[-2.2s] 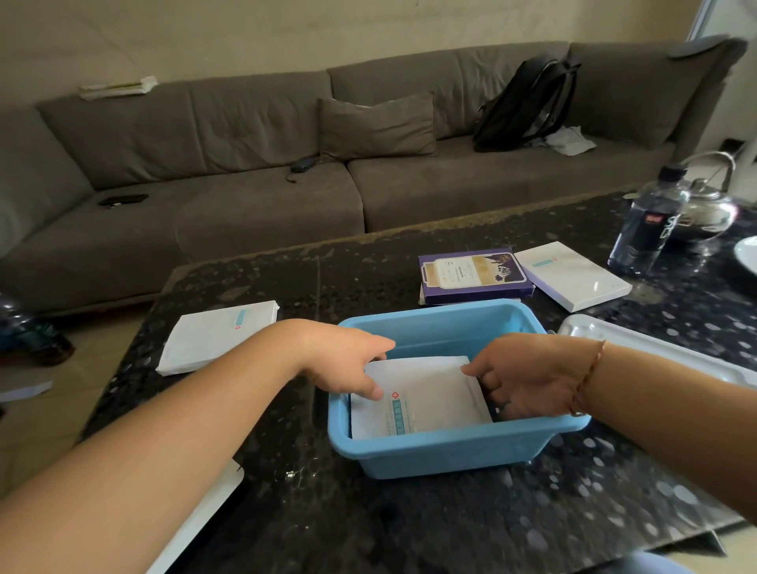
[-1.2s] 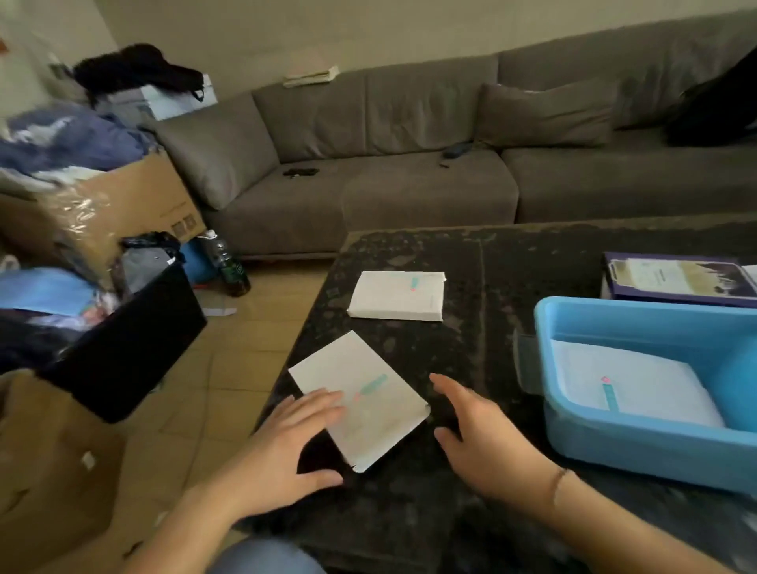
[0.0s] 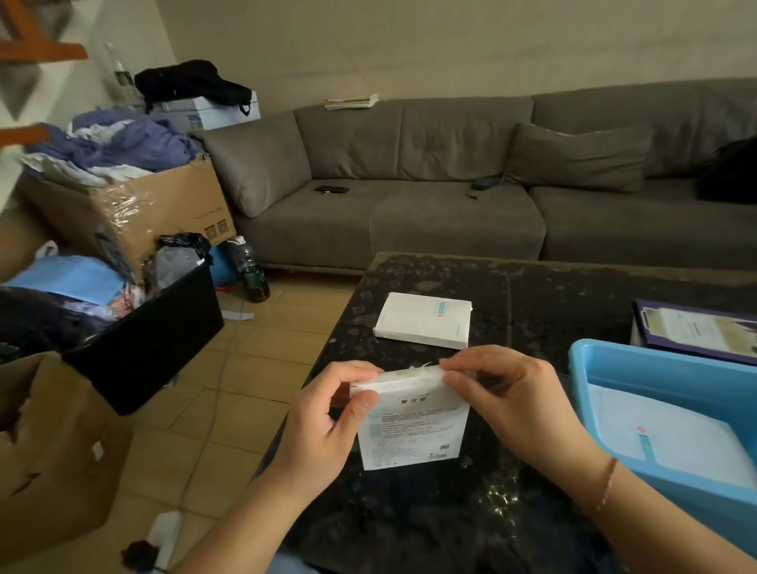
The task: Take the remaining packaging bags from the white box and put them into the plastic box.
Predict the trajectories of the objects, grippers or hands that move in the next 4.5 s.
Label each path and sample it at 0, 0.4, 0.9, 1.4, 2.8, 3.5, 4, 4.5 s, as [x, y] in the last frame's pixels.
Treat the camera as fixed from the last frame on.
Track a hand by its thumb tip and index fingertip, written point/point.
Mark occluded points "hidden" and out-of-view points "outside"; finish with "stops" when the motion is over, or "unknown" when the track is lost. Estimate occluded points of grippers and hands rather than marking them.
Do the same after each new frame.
white cardboard box with teal label: [412, 420] [413, 420] [417, 430] [415, 434] [412, 433] [413, 433] [421, 462] [430, 474]
left hand: [371, 381]/[375, 368] [378, 384]/[376, 373] [420, 403]/[418, 359] [421, 407]/[407, 375] [419, 398]/[413, 369] [428, 395]/[417, 375] [396, 359]/[403, 354] [396, 365]/[410, 365]
right hand: [448, 379]/[439, 366] [433, 368]/[424, 348] [426, 371]/[419, 366] [420, 361]/[415, 368] [413, 387]/[414, 374] [443, 422]/[435, 416] [420, 398]/[429, 371] [427, 391]/[428, 385]

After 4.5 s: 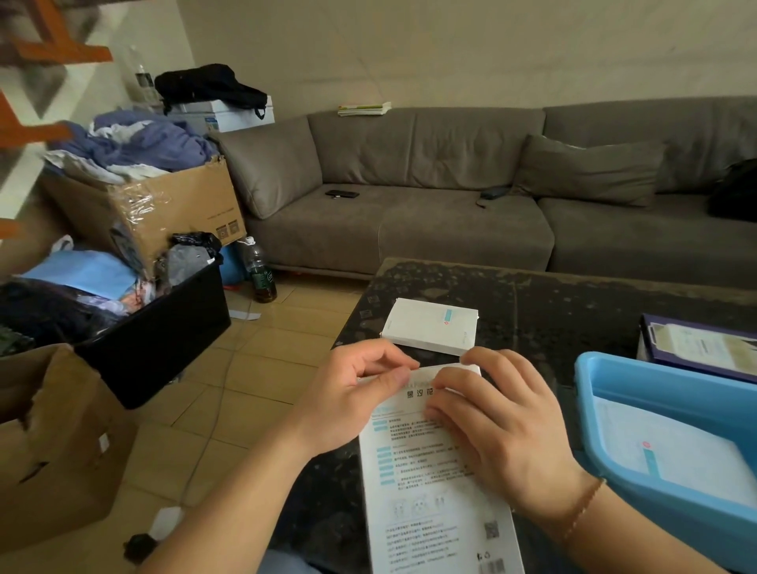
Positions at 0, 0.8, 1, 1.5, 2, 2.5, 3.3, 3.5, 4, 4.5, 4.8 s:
white cardboard box with teal label: [433, 479] [433, 488] [436, 493] [433, 494] [432, 478] [449, 422] outside outside outside outside outside
left hand: [405, 369]/[417, 371] [410, 379]/[425, 391] [418, 387]/[433, 395] [423, 394]/[434, 399] [431, 391]/[427, 382] [441, 403]/[442, 372] outside outside outside [453, 371]/[441, 330] [441, 371]/[439, 334]
right hand: [434, 397]/[435, 391] [444, 423]/[448, 421] [446, 421]/[447, 412] [449, 417]/[453, 416] [452, 412]/[448, 399] [466, 434]/[466, 364] outside outside outside [626, 318]/[619, 290] [445, 335]/[463, 301]

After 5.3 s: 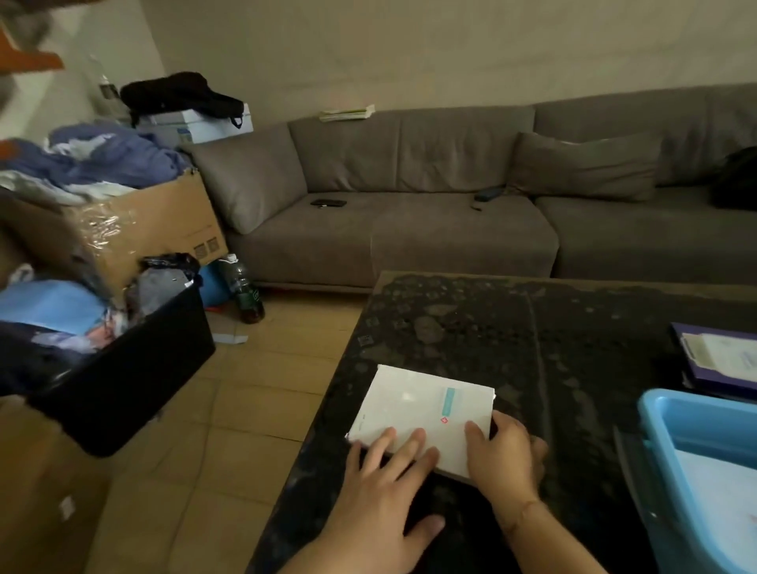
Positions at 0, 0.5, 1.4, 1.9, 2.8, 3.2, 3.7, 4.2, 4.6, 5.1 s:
white cardboard box with teal label: [423, 418] [447, 479] outside outside outside outside outside outside outside outside
left hand: [443, 508]/[439, 439] [449, 508]/[450, 440] outside/[539, 568] outside outside outside outside/[533, 558] outside/[540, 569] outside outside
right hand: [475, 423]/[487, 414] [488, 510]/[516, 450] outside outside/[548, 544] outside/[539, 530] outside/[536, 515] outside/[532, 552] [563, 562]/[554, 564] [598, 490]/[595, 524] [589, 496]/[594, 534]

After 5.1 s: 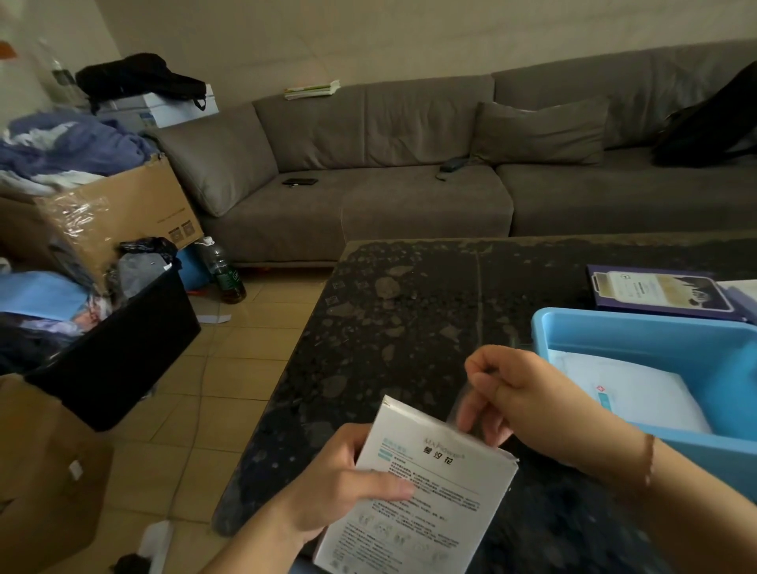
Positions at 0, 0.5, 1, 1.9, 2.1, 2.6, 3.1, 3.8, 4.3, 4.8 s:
white cardboard box with teal label: [419, 495] [421, 495] [412, 486] [373, 441] [358, 405] [365, 449] [379, 419] [372, 406] stops
left hand: [417, 473]/[433, 446] [412, 472]/[431, 440] [405, 466]/[426, 434] [370, 442]/[379, 399] [360, 422]/[355, 377] [362, 456]/[378, 432] [424, 460]/[420, 462] [404, 432]/[405, 426] [398, 427]/[398, 415] [415, 446]/[393, 446]
right hand: [468, 372]/[467, 393] [452, 439]/[439, 449] [462, 437]/[458, 426] [425, 359]/[414, 382] [412, 335]/[396, 355] [430, 382]/[415, 390] [445, 449]/[439, 450] [409, 429]/[408, 435] [402, 425]/[404, 427] [400, 426]/[398, 426]

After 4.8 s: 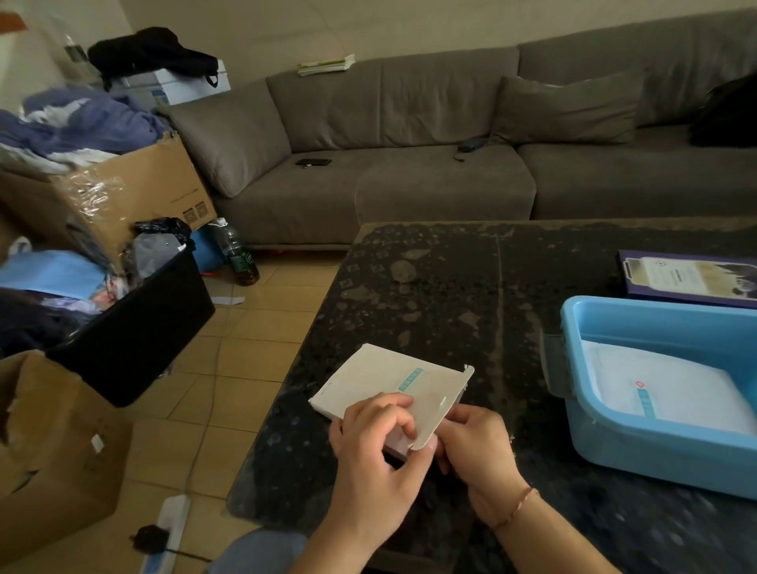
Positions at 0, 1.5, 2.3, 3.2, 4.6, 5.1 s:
white cardboard box with teal label: [389, 393] [408, 379] [408, 379] [405, 374] [373, 379] [374, 377]
white sachet with teal label: hidden [633, 282] [692, 379] [683, 386] stops
left hand: [435, 436]/[411, 436] [628, 294]/[554, 248] [600, 319]/[609, 308] [481, 425]/[447, 390] [392, 409]/[377, 419] [402, 411]/[382, 426]
right hand: [418, 415]/[416, 415] outside [736, 370]/[711, 334] [714, 361]/[723, 343] [398, 403]/[395, 412] [456, 435]/[440, 431]

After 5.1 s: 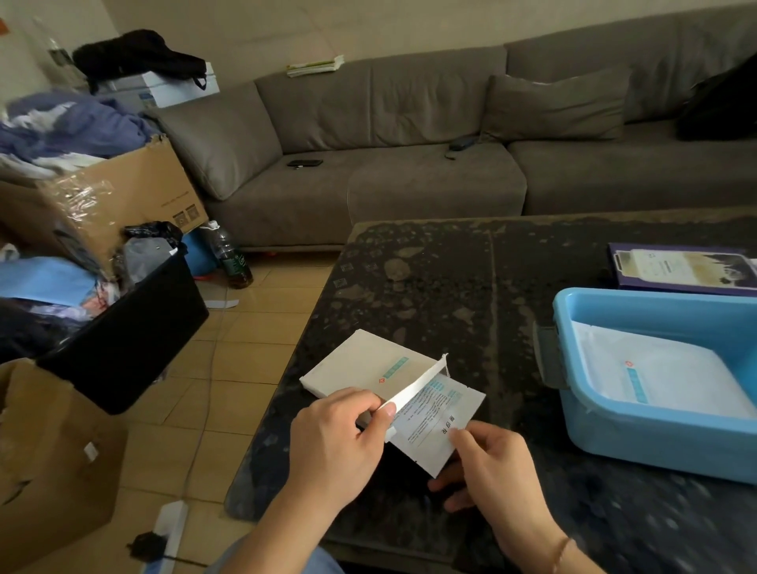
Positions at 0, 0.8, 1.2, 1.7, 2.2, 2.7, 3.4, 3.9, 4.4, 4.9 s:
white cardboard box with teal label: [370, 374] [356, 374] [356, 374] [356, 374] [356, 374] [365, 375] [371, 382] [373, 382] [373, 384] [377, 391]
white sachet with teal label: [435, 420] [593, 360] outside [695, 365] [683, 376] [664, 372] stops
white sachet with teal label: hidden hidden hidden hidden hidden hidden hidden [405, 411] [407, 421] [464, 472]
left hand: [399, 406]/[379, 422] [552, 376]/[508, 350] [669, 342]/[639, 314] [639, 376]/[628, 316] [613, 395]/[605, 338] [521, 409]/[493, 364] [401, 413]/[384, 424] [385, 403]/[372, 410] [394, 417]/[380, 420] [434, 455]/[412, 429]
right hand: [453, 429]/[436, 425] [692, 428]/[700, 369] outside [692, 352]/[690, 309] [697, 382]/[691, 335] outside [399, 421]/[390, 422] [395, 444]/[382, 420] [426, 456]/[410, 422] [497, 479]/[481, 471]

